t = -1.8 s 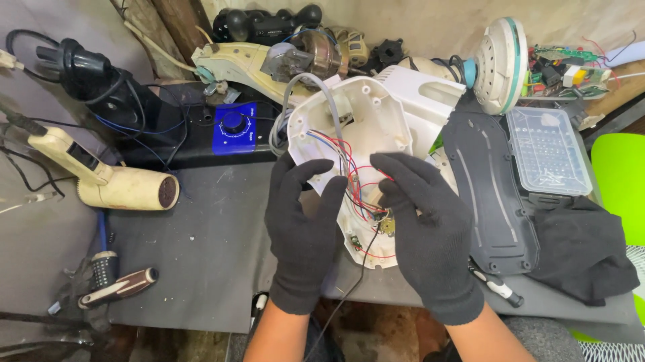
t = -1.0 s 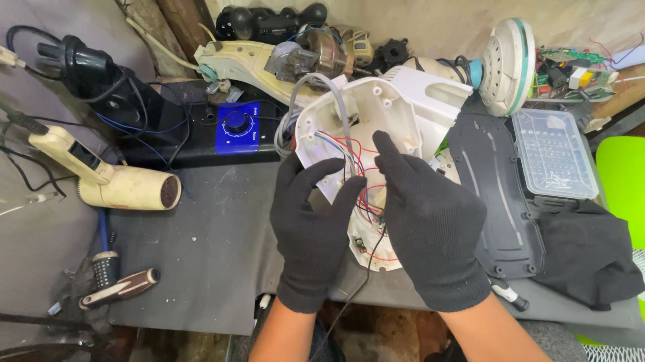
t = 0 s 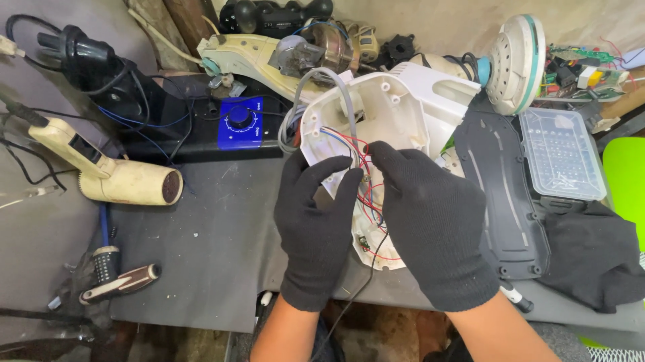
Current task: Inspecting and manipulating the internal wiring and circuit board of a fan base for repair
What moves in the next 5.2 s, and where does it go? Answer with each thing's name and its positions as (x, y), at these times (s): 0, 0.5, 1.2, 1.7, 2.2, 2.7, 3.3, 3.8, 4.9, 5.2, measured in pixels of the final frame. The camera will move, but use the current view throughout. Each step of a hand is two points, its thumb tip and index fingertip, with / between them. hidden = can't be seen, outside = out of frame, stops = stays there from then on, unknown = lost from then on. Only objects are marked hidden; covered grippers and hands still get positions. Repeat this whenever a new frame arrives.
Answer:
left hand: (354, 168)/(346, 165) (351, 168)/(347, 159) (344, 168)/(346, 157) (342, 165)/(341, 153) (355, 165)/(345, 157) (352, 164)/(345, 156) (348, 162)/(345, 155) (348, 162)/(348, 158) (347, 161)/(344, 156) (346, 161)/(343, 156)
right hand: (387, 167)/(373, 149) (381, 172)/(370, 148) (375, 168)/(366, 147) (373, 156)/(367, 152) (387, 158)/(373, 150) (403, 176)/(374, 153) (385, 158)/(375, 147) (394, 173)/(374, 151) stops

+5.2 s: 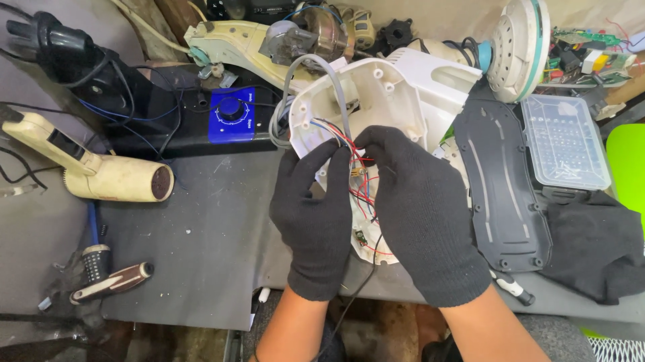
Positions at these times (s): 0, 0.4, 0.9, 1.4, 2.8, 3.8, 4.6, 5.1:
right hand: (387, 166)/(360, 143) (394, 156)/(375, 140) (386, 157)/(369, 144) (381, 162)/(362, 147) (395, 148)/(379, 145) (385, 152)/(372, 147) (369, 161)/(366, 156) (378, 148)/(366, 149)

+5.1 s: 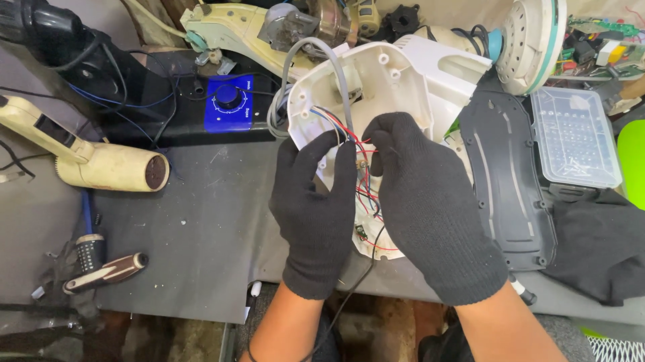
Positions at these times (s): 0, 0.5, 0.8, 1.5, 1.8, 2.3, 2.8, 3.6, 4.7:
white plastic fan base: (359, 135) (359, 133) (362, 133) (361, 135) (362, 137) (356, 138) (364, 139) (369, 149) (362, 152)
bundle of red, blue and black wires: (360, 153) (354, 151) (353, 151) (356, 152) (360, 157) (354, 158) (359, 160) (357, 166) (357, 166)
left hand: (343, 144)/(336, 135) (337, 147)/(336, 135) (332, 152)/(337, 133) (337, 153)/(341, 138) (335, 154)/(340, 143) (333, 157)/(337, 141) (332, 161)/(333, 164) (322, 163)/(312, 149) (314, 172)/(276, 139)
right hand: (386, 142)/(373, 143) (370, 141)/(355, 141) (371, 147)/(357, 134) (377, 167)/(361, 117) (386, 166)/(384, 127) (385, 169)/(354, 136) (377, 158)/(365, 142) (408, 186)/(395, 157) (417, 204)/(423, 156)

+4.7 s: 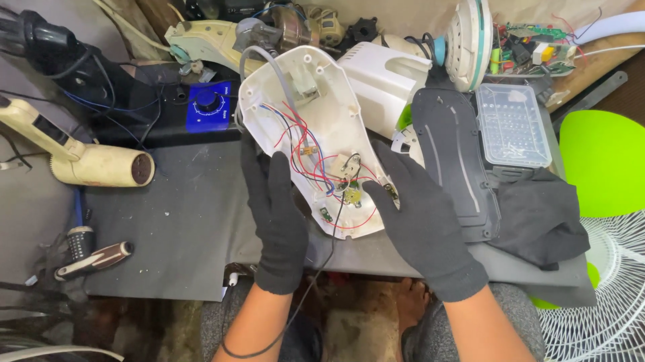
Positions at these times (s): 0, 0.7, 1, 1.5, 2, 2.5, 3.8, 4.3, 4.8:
black cable with white plug: (314, 282) (314, 282) (289, 321) (319, 275) (303, 267) (338, 211) (334, 243) stops
left hand: (278, 159)/(247, 133) (286, 161)/(287, 130) (286, 162)/(287, 147) (290, 152)/(286, 136) (295, 159)/(280, 144) (302, 158)/(289, 133) (306, 162)/(292, 194) (277, 151)/(271, 132) (289, 138)/(298, 113)
right hand: (370, 185)/(374, 143) (380, 186)/(393, 153) (285, 303)/(273, 270) (293, 325)/(280, 330) (314, 261)/(319, 261) (380, 194)/(386, 196) (371, 181)/(367, 173) (335, 159)/(347, 103) (358, 167)/(357, 131)

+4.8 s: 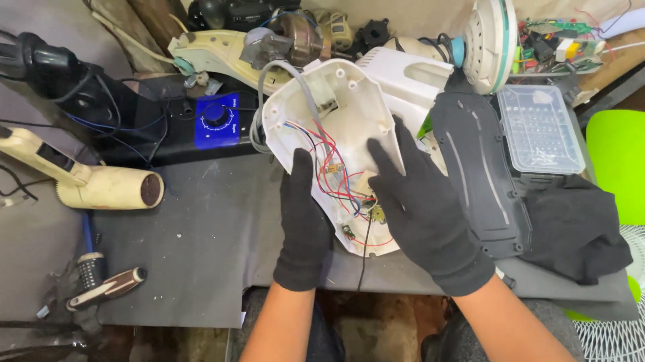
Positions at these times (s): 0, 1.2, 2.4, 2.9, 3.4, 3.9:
white plastic fan base: (338, 153) (314, 170) (310, 170) (306, 172) (307, 173) (315, 179)
left hand: (302, 154)/(309, 124) (283, 166)/(265, 150) (241, 170)/(251, 140) (273, 190)/(238, 171) (265, 199)/(251, 187) (256, 209)/(250, 159)
right hand: (375, 180)/(374, 144) (369, 183)/(360, 139) (378, 189)/(349, 166) (384, 188)/(356, 158) (396, 224)/(364, 160) (408, 140)/(370, 124)

